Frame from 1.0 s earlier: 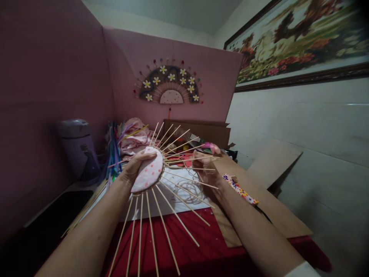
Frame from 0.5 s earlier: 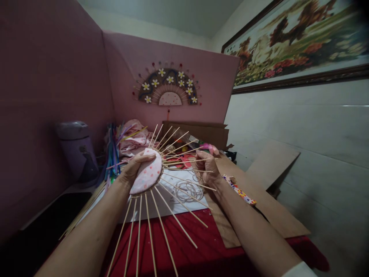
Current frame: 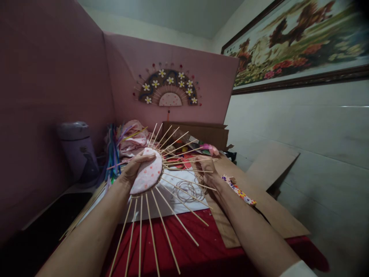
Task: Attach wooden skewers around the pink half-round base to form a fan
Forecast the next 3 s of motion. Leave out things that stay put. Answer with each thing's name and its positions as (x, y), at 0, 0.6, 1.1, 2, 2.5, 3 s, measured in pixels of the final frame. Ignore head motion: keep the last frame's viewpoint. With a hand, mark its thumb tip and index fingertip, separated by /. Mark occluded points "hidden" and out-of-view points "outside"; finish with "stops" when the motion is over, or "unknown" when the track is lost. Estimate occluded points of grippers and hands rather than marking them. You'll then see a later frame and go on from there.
thin tan twine: (188, 188) (188, 186) (187, 187) (182, 187) stops

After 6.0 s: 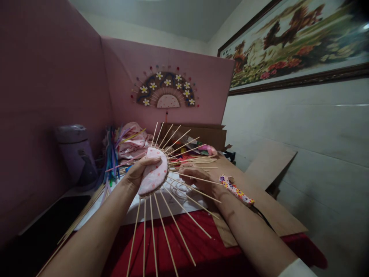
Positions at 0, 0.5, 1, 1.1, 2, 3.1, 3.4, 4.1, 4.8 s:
pink half-round fan base with wooden skewers: (154, 171) (151, 170) (150, 168) (149, 167) (149, 165) (152, 165) (150, 164) (149, 164) (146, 163)
left hand: (160, 161)/(162, 159) (157, 160)/(159, 158) (154, 158)/(156, 156) (152, 156)/(154, 154) (151, 154)/(153, 152) (154, 157)/(157, 154) (152, 154)/(155, 151) (152, 156)/(153, 153) (149, 154)/(149, 150)
right hand: (181, 172)/(184, 173) (202, 150)/(207, 155) (207, 147)/(210, 154) (200, 152)/(207, 157) (178, 181)/(184, 180) (178, 174)/(184, 177) unknown

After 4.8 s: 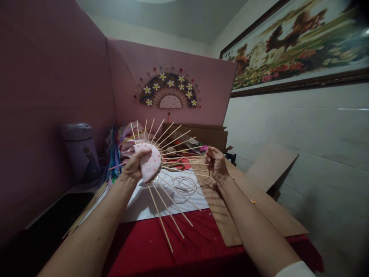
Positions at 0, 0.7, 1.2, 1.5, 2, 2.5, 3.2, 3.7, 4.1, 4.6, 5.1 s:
pink half-round fan base with wooden skewers: (149, 162) (150, 161) (155, 161) (155, 159) (154, 157) (158, 153) (152, 152) (148, 152) stops
thin tan twine: (185, 185) (181, 187) (177, 186) (176, 184) (175, 184) (176, 184) (182, 186) (184, 185) (184, 185) (183, 184) (181, 187)
left hand: (152, 152)/(152, 149) (151, 151)/(152, 148) (155, 151)/(157, 148) (155, 153)/(156, 147) (159, 154)/(161, 150) (159, 149)/(164, 148) (153, 147)/(156, 145) (150, 147)/(153, 145) (149, 148)/(152, 146) (147, 147)/(149, 144) (146, 146)/(151, 144)
right hand: (208, 147)/(209, 154) (179, 192)/(184, 191) (177, 192)/(182, 192) (179, 190)/(181, 191) (179, 188)/(180, 190) (177, 188)/(182, 189) (183, 172)/(188, 174) (202, 154)/(206, 159) (200, 154)/(204, 159) (201, 151)/(203, 159) (179, 175)/(180, 177)

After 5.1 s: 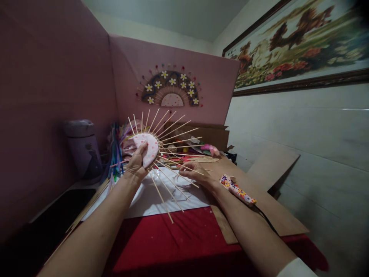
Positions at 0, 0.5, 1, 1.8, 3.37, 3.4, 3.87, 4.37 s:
pink half-round fan base with wooden skewers: (148, 149) (150, 150) (156, 152) (144, 149) (137, 149) (138, 149) (146, 151) (154, 151)
left hand: (148, 144)/(152, 141) (155, 147)/(156, 145) (160, 149)/(164, 147) (151, 148)/(153, 144) (145, 146)/(143, 143) (145, 146)/(143, 143) (152, 147)/(154, 144) (155, 145)/(163, 146)
right hand: (180, 173)/(181, 175) (173, 185)/(173, 186) unknown

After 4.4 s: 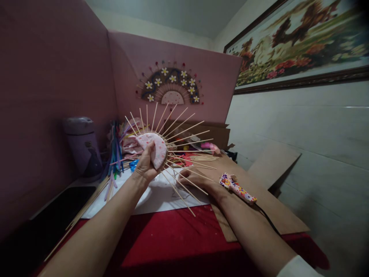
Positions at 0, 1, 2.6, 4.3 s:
pink half-round fan base with wooden skewers: (154, 149) (159, 149) (153, 148) (142, 145)
thin tan twine: (179, 184) (178, 183) (185, 179) (189, 172)
left hand: (155, 143)/(163, 144) (157, 141)/(166, 144) (160, 148)/(160, 146) (150, 144)/(150, 142)
right hand: (180, 183)/(183, 184) (178, 181)/(183, 184) (193, 156)/(194, 164) (214, 155)/(213, 149)

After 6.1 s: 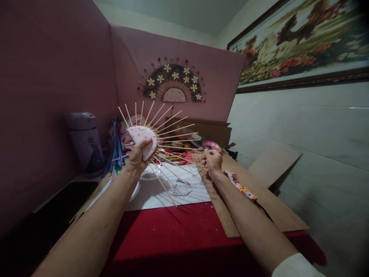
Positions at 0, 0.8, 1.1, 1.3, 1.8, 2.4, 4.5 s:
pink half-round fan base with wooden skewers: (144, 141) (143, 141) (144, 141) (143, 141) (143, 142) (151, 145) hidden
left hand: (152, 141)/(152, 139) (151, 141)/(151, 138) (151, 141)/(150, 138) (151, 141)/(151, 138) (151, 141)/(151, 138) (158, 143)/(159, 142) unknown
right hand: (205, 150)/(205, 154) (192, 155)/(192, 159) (183, 167)/(181, 164) (190, 157)/(190, 160) (210, 152)/(210, 151) (174, 167)/(172, 173) (190, 160)/(193, 168)

